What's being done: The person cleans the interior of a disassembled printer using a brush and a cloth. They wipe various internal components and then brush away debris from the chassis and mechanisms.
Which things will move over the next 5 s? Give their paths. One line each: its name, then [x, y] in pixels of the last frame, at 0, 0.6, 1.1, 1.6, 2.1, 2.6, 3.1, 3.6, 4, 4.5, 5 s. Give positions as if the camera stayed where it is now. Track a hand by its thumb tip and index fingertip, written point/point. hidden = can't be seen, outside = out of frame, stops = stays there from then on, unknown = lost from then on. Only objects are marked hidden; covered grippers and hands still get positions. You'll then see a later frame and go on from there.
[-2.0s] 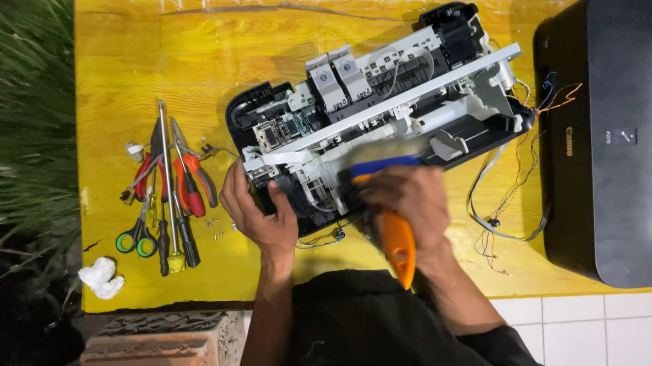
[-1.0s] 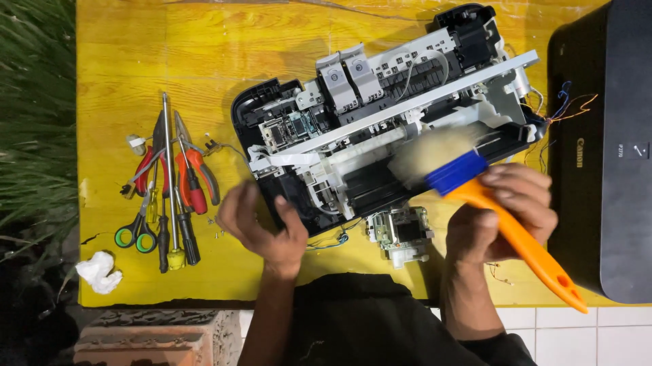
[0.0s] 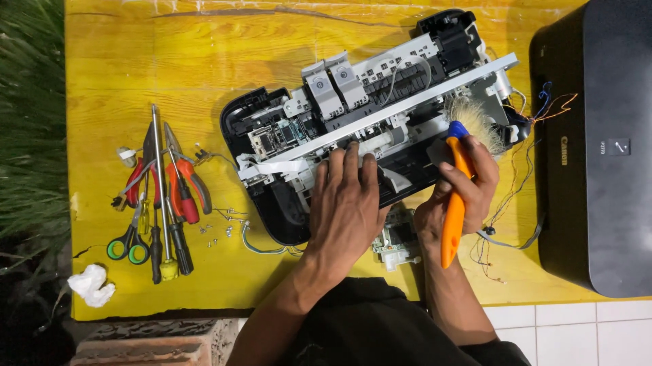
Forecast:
paintbrush with orange handle and blue band: [461, 166] [462, 164] [462, 160] [450, 186] [337, 283] [306, 274] [298, 278] [293, 279] [270, 273] [141, 215] [146, 201]
left hand: [388, 204]/[370, 160] [381, 208]/[369, 161] [381, 204]/[372, 169] [389, 203]/[382, 185] [302, 276]/[297, 255] [274, 279]/[276, 271] [271, 284]/[282, 273] [286, 299]/[286, 278] [261, 289]/[195, 294] [162, 237]/[136, 228] [151, 220]/[131, 207]
right hand: [443, 182]/[443, 165] [449, 183]/[448, 164] [446, 177]/[444, 158] [437, 206]/[439, 180] [327, 314]/[312, 302] [340, 300]/[332, 281] [328, 288]/[326, 273] [325, 284]/[327, 275] [312, 290]/[305, 272] [258, 294]/[239, 261] [286, 284]/[266, 269]

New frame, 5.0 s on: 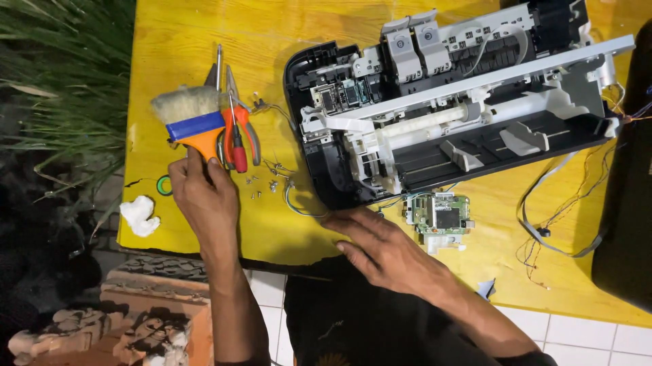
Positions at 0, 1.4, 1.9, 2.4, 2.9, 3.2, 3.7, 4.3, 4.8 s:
left hand: [207, 162]/[190, 146] [228, 175]/[183, 158] [490, 107]/[508, 85] [464, 88]/[514, 53] [479, 87]/[526, 46] [482, 76]/[533, 44] [475, 79]/[545, 35] [478, 88]/[490, 52] [450, 98]/[487, 61]
right hand: [340, 243]/[322, 225] [407, 245]/[397, 237] [567, 116]/[560, 92] [525, 116]/[505, 85] [538, 110]/[510, 78] [561, 105]/[532, 85] [560, 105]/[534, 80] [557, 98]/[535, 80] [557, 104]/[520, 85]

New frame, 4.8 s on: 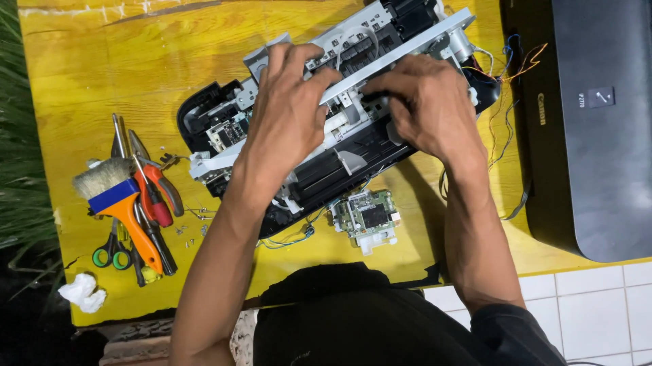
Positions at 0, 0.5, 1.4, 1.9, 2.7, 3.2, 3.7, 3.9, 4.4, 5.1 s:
left hand: [319, 113]/[335, 73] [335, 121]/[322, 137] [313, 139]/[305, 145] [304, 147]/[306, 131] [303, 148]/[316, 119] [322, 159]/[328, 122] [321, 144]/[325, 117] [318, 142]/[322, 118] [313, 143]/[314, 123] [316, 121]/[322, 94]
right hand: [406, 96]/[367, 88] [402, 102]/[366, 83] [390, 109]/[367, 87] [396, 114]/[367, 98] [393, 113]/[367, 97] [379, 98]/[377, 83] [358, 87]/[366, 64] [363, 87]/[363, 61] [369, 117]/[359, 56] [366, 117]/[366, 83]

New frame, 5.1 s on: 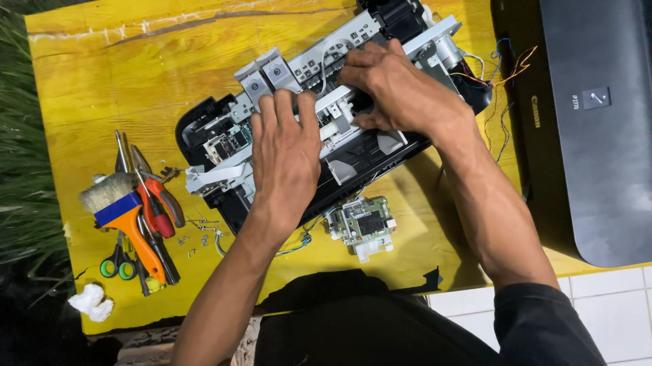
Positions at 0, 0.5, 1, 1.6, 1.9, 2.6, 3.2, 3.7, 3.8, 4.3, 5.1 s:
left hand: [307, 134]/[310, 108] [315, 146]/[308, 100] [313, 146]/[309, 101] [316, 147]/[309, 99] [327, 126]/[333, 92] [343, 111]/[339, 91] [346, 107]/[337, 82] [340, 112]/[341, 87] [343, 111]/[341, 86] stops
right hand: [358, 128]/[356, 94] [352, 138]/[350, 76] [351, 132]/[357, 86] [359, 114]/[348, 78] [386, 85]/[351, 62] [391, 75]/[360, 57] [389, 76]/[358, 56] [389, 76]/[358, 54] [388, 75]/[359, 55] [364, 120]/[370, 98] [354, 125]/[360, 114]

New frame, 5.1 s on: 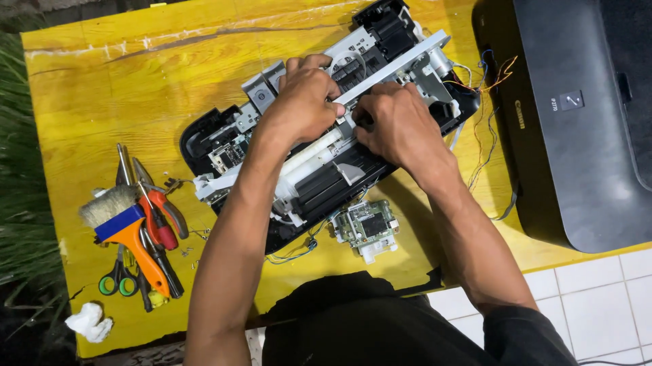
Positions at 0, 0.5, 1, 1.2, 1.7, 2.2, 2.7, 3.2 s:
small white printer part with gray pad: [345, 129] [346, 129] [345, 128] [345, 128] [346, 126] [346, 128] [346, 127] [356, 110]
left hand: [345, 113]/[341, 98] [346, 112]/[340, 103] [344, 113]/[342, 98] [344, 112]/[342, 97] [342, 112]/[342, 97] [342, 111]/[339, 97] [340, 122]/[341, 94] [330, 116]/[329, 91]
right hand: [357, 131]/[362, 120] [358, 132]/[369, 114] [355, 133]/[371, 120] [357, 121]/[366, 109] [369, 117]/[368, 109] [377, 105]/[371, 97] [373, 112]/[366, 108] [363, 97]/[371, 109]

